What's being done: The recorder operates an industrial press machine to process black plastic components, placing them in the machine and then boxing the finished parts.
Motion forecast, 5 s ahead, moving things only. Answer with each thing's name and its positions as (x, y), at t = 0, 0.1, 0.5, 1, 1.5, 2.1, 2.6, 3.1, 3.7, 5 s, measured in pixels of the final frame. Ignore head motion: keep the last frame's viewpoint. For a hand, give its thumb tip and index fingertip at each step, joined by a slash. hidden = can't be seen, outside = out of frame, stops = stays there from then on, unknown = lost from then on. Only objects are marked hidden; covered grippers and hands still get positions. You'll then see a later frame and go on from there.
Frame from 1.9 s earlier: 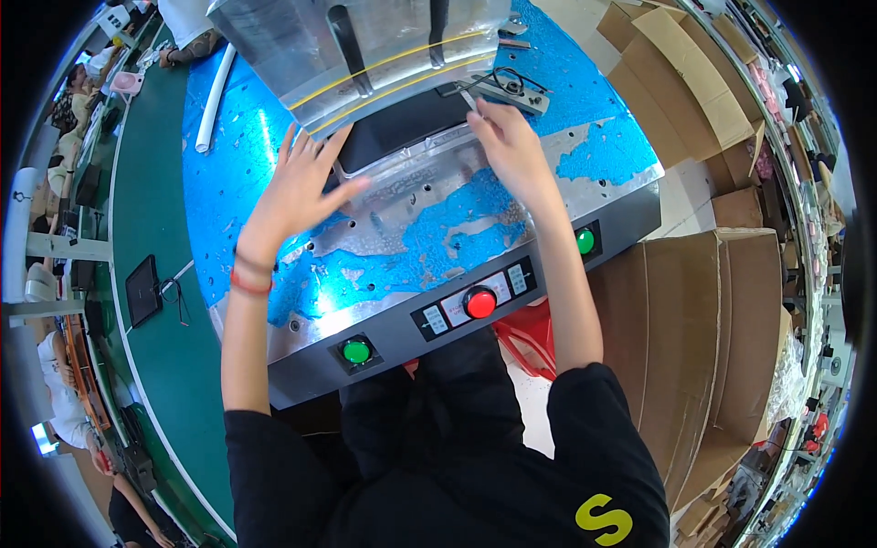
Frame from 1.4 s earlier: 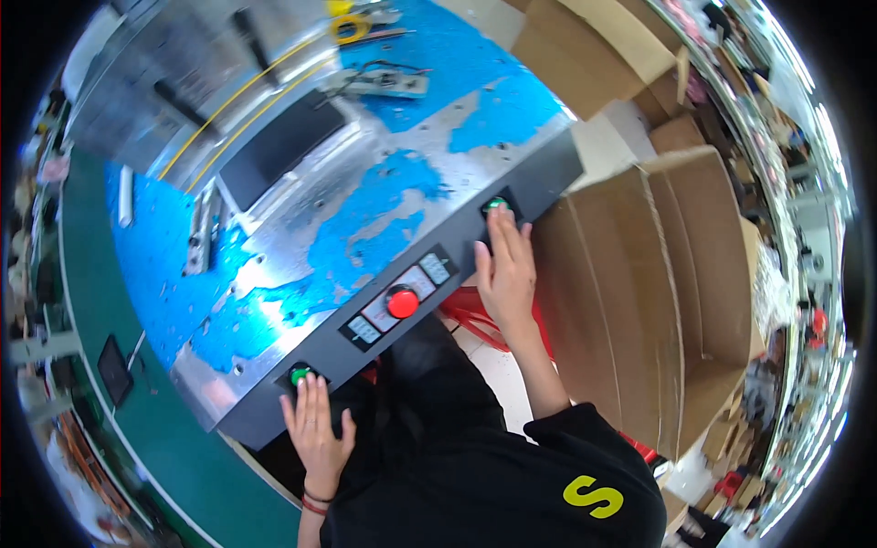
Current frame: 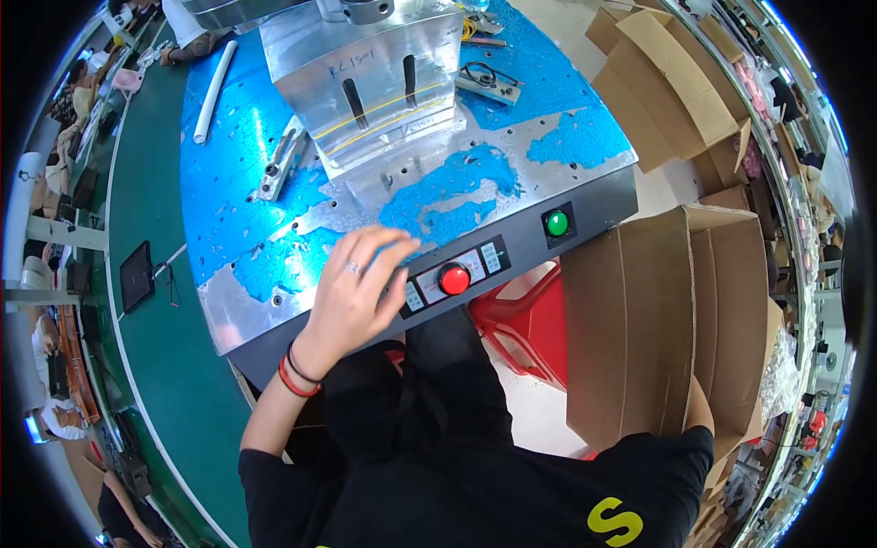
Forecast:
black plastic case with cable: hidden hidden (398, 113) (388, 106) (222, 372) outside hidden hidden hidden hidden
black plastic cover: hidden hidden (746, 341) (771, 302) (328, 287) (237, 274) (223, 277) (229, 273) (237, 258) (249, 277)
black plastic base with cable: (137, 277) (137, 277) (137, 277) (137, 277) (137, 277) (137, 277) (137, 277) (139, 282) (270, 269) hidden
left hand: (399, 273)/(413, 247) (407, 246)/(414, 223) (401, 131)/(379, 102) (387, 113)/(395, 83) (207, 405)/(202, 390) outside (154, 343)/(117, 287) (150, 306)/(121, 246) (304, 307)/(243, 215) (267, 322)/(232, 236)
right hand: (658, 309)/(664, 300) (662, 313)/(668, 303) (757, 349)/(767, 329) (789, 332)/(797, 316) (394, 268)/(348, 270) (319, 274)/(267, 237) (312, 288)/(260, 244) (318, 297)/(267, 245) (364, 276)/(303, 190) (308, 305)/(257, 244)

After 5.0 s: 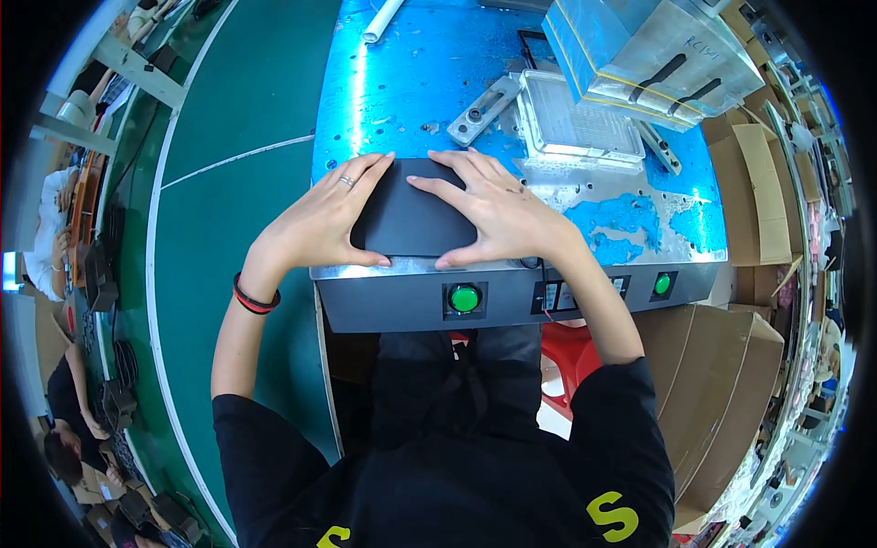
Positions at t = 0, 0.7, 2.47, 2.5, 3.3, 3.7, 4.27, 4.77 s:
black plastic cover: (415, 208) (422, 207) (598, 129) (594, 130) (617, 142) stops
left hand: (384, 261)/(389, 154) (374, 263)/(400, 158) (572, 152)/(566, 86) (569, 150)/(562, 85) (463, 344)/(462, 299) (438, 288)/(450, 270) (416, 248)/(420, 234) (420, 234)/(425, 221)
right hand: (445, 263)/(419, 177) (466, 267)/(445, 158) (658, 133)/(638, 122) (652, 132)/(634, 122) (651, 300)/(661, 285) (722, 463)/(727, 445) (691, 392)/(687, 396) (679, 389)/(681, 389)

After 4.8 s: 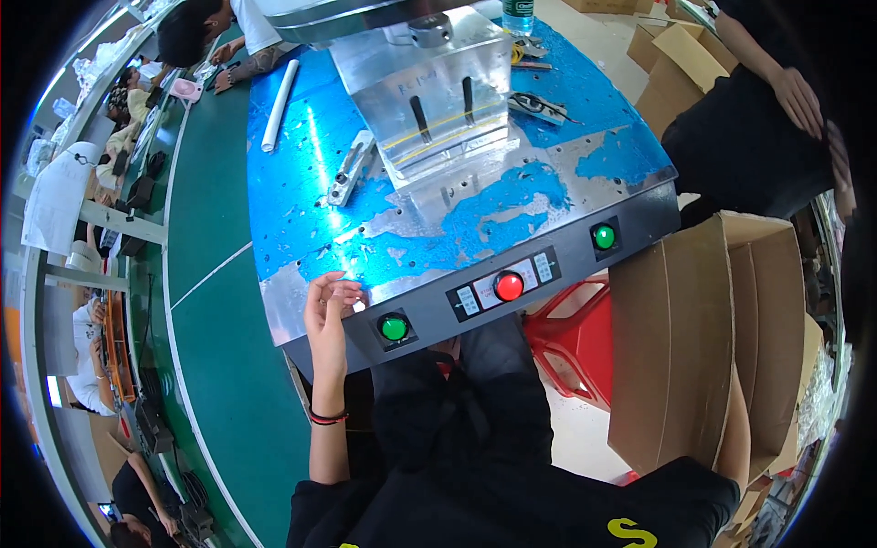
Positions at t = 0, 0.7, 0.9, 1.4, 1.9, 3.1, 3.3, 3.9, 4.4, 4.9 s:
black plastic cover: (445, 134) (445, 134) (448, 128) (467, 99) hidden hidden hidden hidden hidden hidden
black plastic cover: hidden (797, 314) (677, 305) (547, 317) (435, 317) (441, 329) (438, 341) (386, 345) (390, 347) (419, 342)
left hand: (338, 288)/(342, 276) (411, 169)/(435, 161) (449, 152)/(427, 116) (420, 130)/(429, 105) (353, 337)/(412, 321) (312, 373)/(330, 363) (318, 370)/(330, 364) (325, 367)/(347, 347) (343, 374)/(346, 357) (361, 354)/(367, 345)

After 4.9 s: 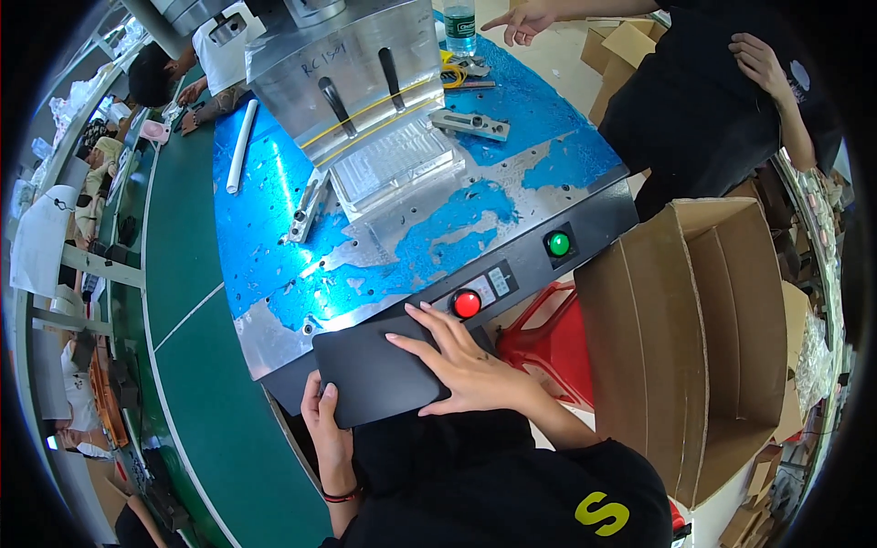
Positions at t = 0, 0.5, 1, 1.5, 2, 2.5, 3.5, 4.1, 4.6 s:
black plastic cover: (384, 367) (418, 364) (428, 371) (236, 373) (228, 418) (226, 487) (256, 546) (259, 542) (253, 526)
plastic water bottle: (460, 26) (460, 26) (460, 26) (460, 26) (517, 52) (547, 70) hidden hidden hidden
left hand: (331, 383)/(336, 374) (356, 381)/(359, 369) (389, 388)/(383, 363) (223, 402)/(232, 391) (230, 437)/(240, 431) (240, 507)/(239, 495) outside outside (263, 542)/(265, 537)
right hand: (425, 410)/(394, 334) (459, 371)/(446, 312) (471, 337)/(454, 305) (500, 77)/(503, 65) (335, 48)/(366, 19) (590, 22)/(606, 23) (378, 483)/(363, 480) (365, 494)/(349, 492) (373, 451)/(366, 447)

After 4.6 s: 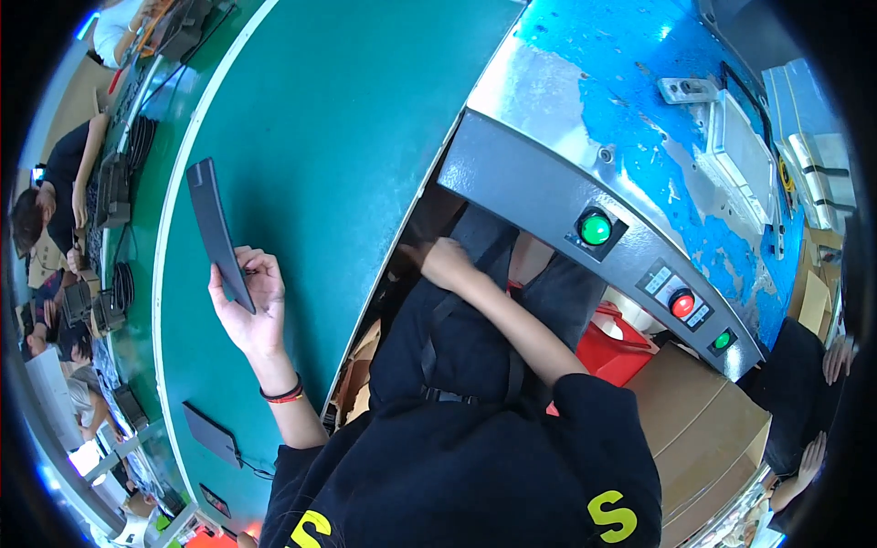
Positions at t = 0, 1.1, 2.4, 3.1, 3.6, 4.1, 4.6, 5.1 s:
black plastic cover: (219, 234) (544, 208) (582, 185) (539, 148) (672, 197) (794, 306) (623, 113) (618, 119)
black plastic base with cable: hidden hidden hidden hidden outside (634, 128) hidden hidden
left hand: (212, 265)/(221, 260) (554, 230)/(596, 224) (558, 198)/(619, 210) (445, 33)/(450, 43) (395, 16)/outside (570, 157)/(644, 65) (562, 139)/(642, 50) (550, 132)/(622, 61)
right hand: (408, 265)/(400, 252) (708, 308)/(692, 230) unknown

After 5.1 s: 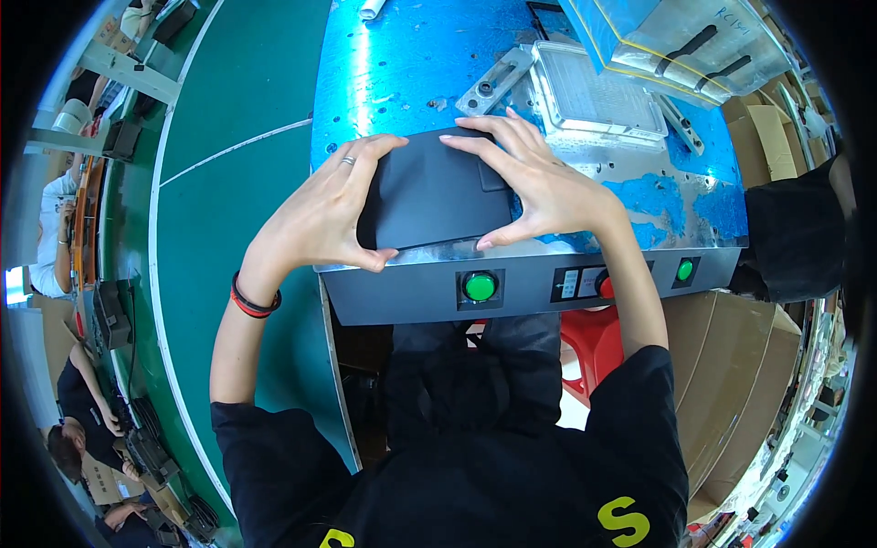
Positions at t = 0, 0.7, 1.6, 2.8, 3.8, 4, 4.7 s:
black plastic cover: (436, 189) (437, 190) (433, 197) (600, 111) (600, 111) hidden hidden
left hand: (387, 252)/(399, 140) (391, 256)/(402, 141) (386, 262)/(399, 138) (534, 199)/(547, 137) (448, 262)/(438, 267) (427, 250)/(416, 254) (441, 243)/(426, 234)
right hand: (483, 250)/(451, 140) (486, 239)/(446, 129) (482, 237)/(459, 138) (690, 181)/(680, 159) (748, 453)/(748, 444) (697, 406)/(700, 398) (674, 382)/(682, 366)

